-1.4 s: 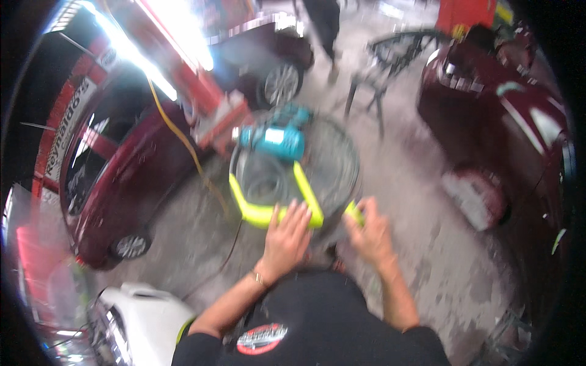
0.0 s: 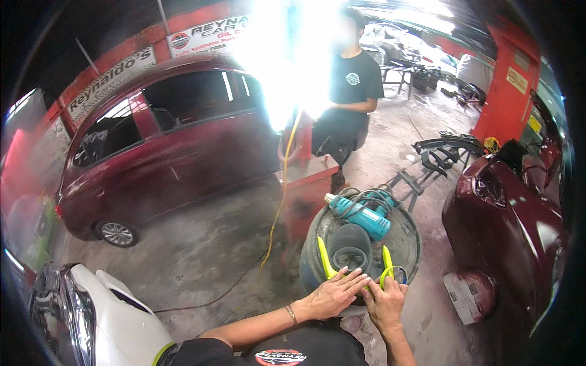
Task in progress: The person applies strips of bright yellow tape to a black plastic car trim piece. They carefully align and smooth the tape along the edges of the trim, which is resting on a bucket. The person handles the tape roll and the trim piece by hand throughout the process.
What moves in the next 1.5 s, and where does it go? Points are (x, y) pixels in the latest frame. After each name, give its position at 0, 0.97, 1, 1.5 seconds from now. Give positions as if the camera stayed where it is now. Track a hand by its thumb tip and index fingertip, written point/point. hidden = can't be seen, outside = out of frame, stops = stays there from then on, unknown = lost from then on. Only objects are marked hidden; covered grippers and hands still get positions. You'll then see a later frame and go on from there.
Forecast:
yellow tape roll: (394, 276) (377, 264) (376, 265) hidden
left hand: (352, 299)/(366, 278) (269, 336)/(268, 336) (265, 347)/(266, 348) (242, 349)/(233, 346)
right hand: (363, 294)/(369, 281) (350, 291)/(360, 275) stops

